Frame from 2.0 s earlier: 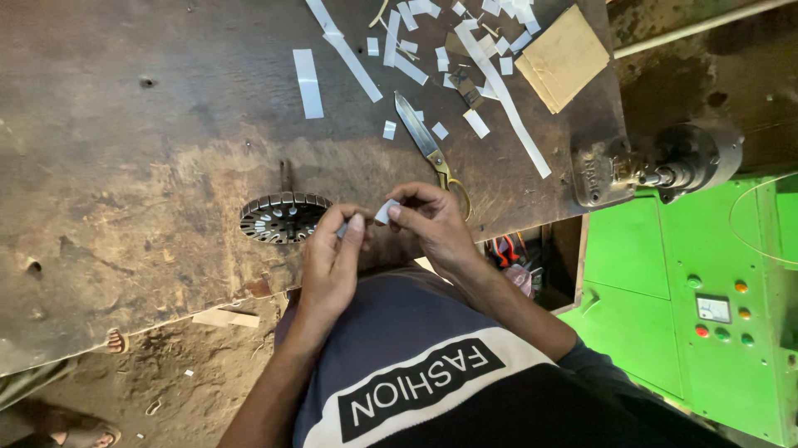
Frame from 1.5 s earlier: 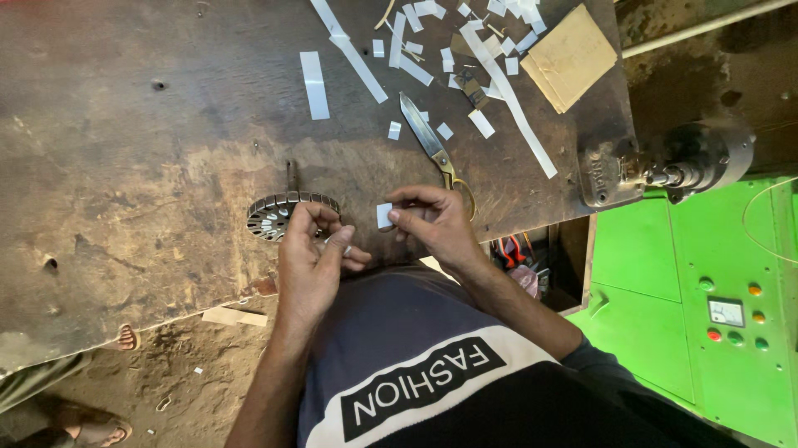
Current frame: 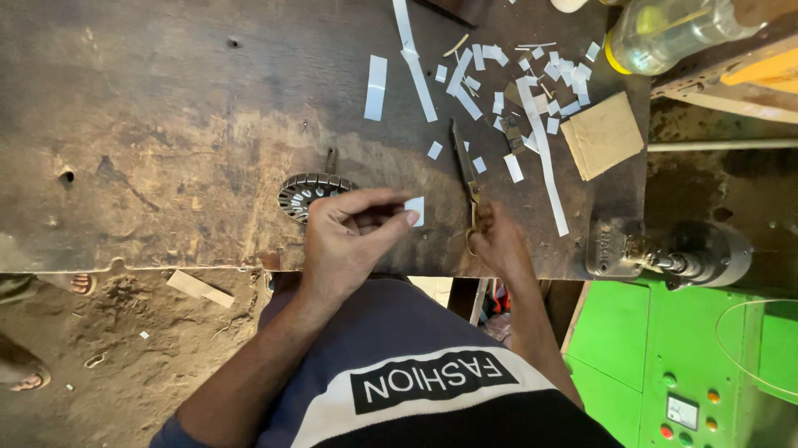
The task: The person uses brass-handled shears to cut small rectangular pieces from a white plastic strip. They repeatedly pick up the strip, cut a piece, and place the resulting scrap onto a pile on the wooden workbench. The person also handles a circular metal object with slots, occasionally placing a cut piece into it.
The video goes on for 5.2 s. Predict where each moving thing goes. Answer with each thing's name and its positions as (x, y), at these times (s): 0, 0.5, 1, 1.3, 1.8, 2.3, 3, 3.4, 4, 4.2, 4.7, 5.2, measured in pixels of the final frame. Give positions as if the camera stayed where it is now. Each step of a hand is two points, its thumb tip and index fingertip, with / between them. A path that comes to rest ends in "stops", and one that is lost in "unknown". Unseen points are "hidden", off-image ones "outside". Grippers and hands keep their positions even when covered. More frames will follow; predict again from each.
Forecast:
brass-handled shears: (471, 189) (460, 217) (425, 228) (428, 223) (421, 224) (526, 143) (480, 121) (503, 116) (446, 218) (440, 221) (431, 217) (433, 216)
small white plastic piece: (415, 210) (408, 180) (403, 161) (403, 160) (398, 162) (416, 183) (433, 225) (437, 212) (417, 162) (418, 157) (408, 159) (408, 156)
left hand: (407, 219)/(405, 199) (401, 190)/(399, 165) (398, 170)/(392, 149) (397, 168)/(392, 146) (391, 167)/(386, 147) (409, 188)/(403, 170) (415, 228)/(418, 209) (422, 220)/(423, 202) (397, 171)/(394, 156) (398, 168)/(394, 153) (392, 169)/(387, 154) (391, 167)/(385, 155)
right hand: (473, 230)/(480, 209) (510, 285)/(458, 283) (477, 301)/(429, 289) (479, 295)/(428, 285) (448, 296)/(429, 290) (452, 229)/(460, 202) (446, 224)/(450, 201) (460, 211)/(463, 198) (479, 297)/(441, 279) (472, 301)/(437, 282) (459, 300)/(432, 279) (453, 298)/(435, 279)

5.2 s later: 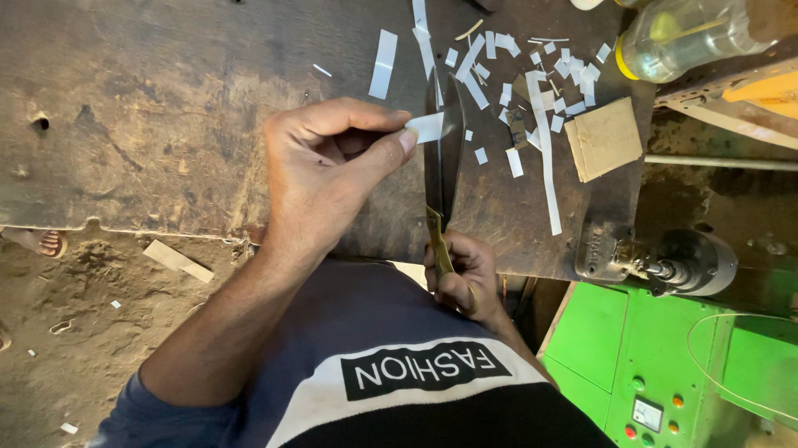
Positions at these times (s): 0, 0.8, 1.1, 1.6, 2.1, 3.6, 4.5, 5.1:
brass-handled shears: (436, 199) (570, 106) (512, 89) (518, 88) (527, 89) (438, 208) (428, 176) (432, 167)
round slotted metal stator: (292, 164) (292, 164) (292, 164) (292, 164) (292, 164) hidden hidden (354, 172)
small white plastic piece: (425, 127) (455, 162) (449, 193) (442, 191) (441, 183) (434, 134) (379, 185) (402, 190)
left hand: (404, 137)/(401, 122) (432, 176)/(436, 160) (431, 204)/(433, 172) (434, 198)/(436, 170) (432, 190)/(435, 166) (422, 139)/(416, 128) (371, 187)/(374, 173) (359, 145)/(365, 127)
right hand: (450, 284)/(431, 265) (472, 178)/(491, 156) (465, 189)/(475, 162) (459, 187)/(471, 162) (461, 180)/(474, 160) (463, 306)/(427, 275) (427, 223)/(439, 214) (407, 201)/(407, 189)

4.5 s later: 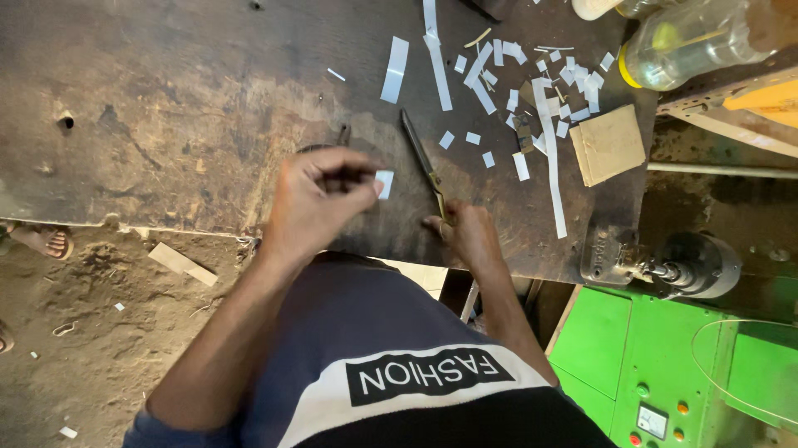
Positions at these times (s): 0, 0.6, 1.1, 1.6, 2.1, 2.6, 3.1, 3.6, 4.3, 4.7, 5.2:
round slotted metal stator: hidden (358, 171) (344, 176) (338, 170) (339, 171) (330, 172) (324, 171) (335, 172) (323, 166) stops
small white plastic piece: (384, 184) (406, 191) (366, 176) hidden hidden hidden hidden hidden hidden hidden hidden
small white plastic piece: hidden (369, 110) (338, 144) (336, 139) (340, 135) (338, 133) (334, 129) (360, 127) (448, 175) (458, 191) (453, 205)
left hand: (376, 186)/(379, 172) (365, 144)/(372, 127) (343, 154)/(342, 155) (352, 157)/(339, 155) (352, 157)/(341, 147) (351, 152)/(339, 145) (346, 154)/(334, 142) (345, 145)/(353, 130) (447, 185)/(444, 184) (455, 203)/(457, 194) (448, 222)/(453, 213)
right hand: (430, 225)/(442, 216) (411, 201)/(412, 189) (373, 184)/(374, 181) (359, 169)/(359, 166) (499, 185)/(499, 179) (505, 165)/(506, 161) (536, 118)/(539, 113) (528, 102)/(535, 81) (471, 214)/(471, 192) (465, 212)/(459, 206) (461, 229)/(457, 224)

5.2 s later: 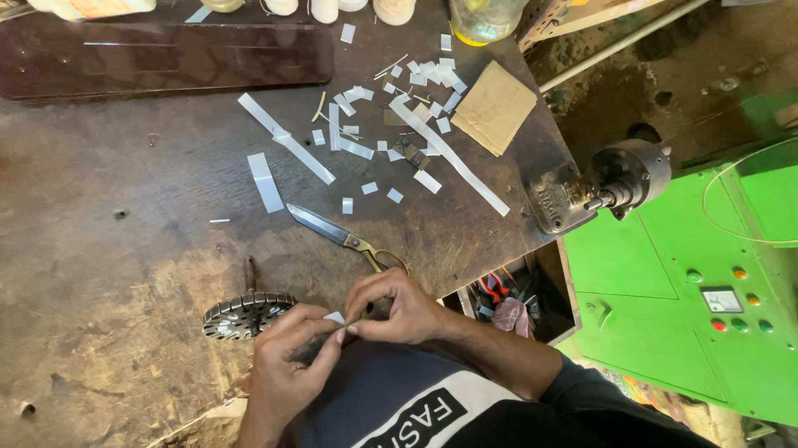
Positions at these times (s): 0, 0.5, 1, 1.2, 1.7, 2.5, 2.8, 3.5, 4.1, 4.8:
brass-handled shears: (352, 241) (352, 241) (352, 241) (352, 241) (352, 241) (352, 241) (352, 241) (352, 241) (357, 236) (365, 282)
small white plastic piece: (334, 317) (328, 315) (298, 299) (303, 294) (321, 316) (295, 326) (288, 345) hidden hidden hidden
small white plastic piece: (338, 308) (337, 305) (336, 301) (333, 314) (329, 314) (323, 316) (329, 309) (304, 336) (275, 355) (233, 338)
left hand: (338, 335)/(338, 325) (335, 329)/(330, 320) (316, 305)/(304, 299) (321, 327)/(312, 309) (337, 325)/(323, 319) (306, 340)/(301, 337) (278, 348)/(282, 335) (297, 347)/(286, 332) (269, 367)/(259, 360) (228, 352)/(209, 348)
right hand: (357, 330)/(350, 328) (348, 327)/(348, 322) (348, 309)/(351, 308) (351, 314)/(346, 310) (339, 323)/(335, 316) (330, 319)/(327, 305) (341, 307)/(334, 290) (351, 296)/(338, 276) (378, 286)/(374, 270) (403, 379)/(368, 360)

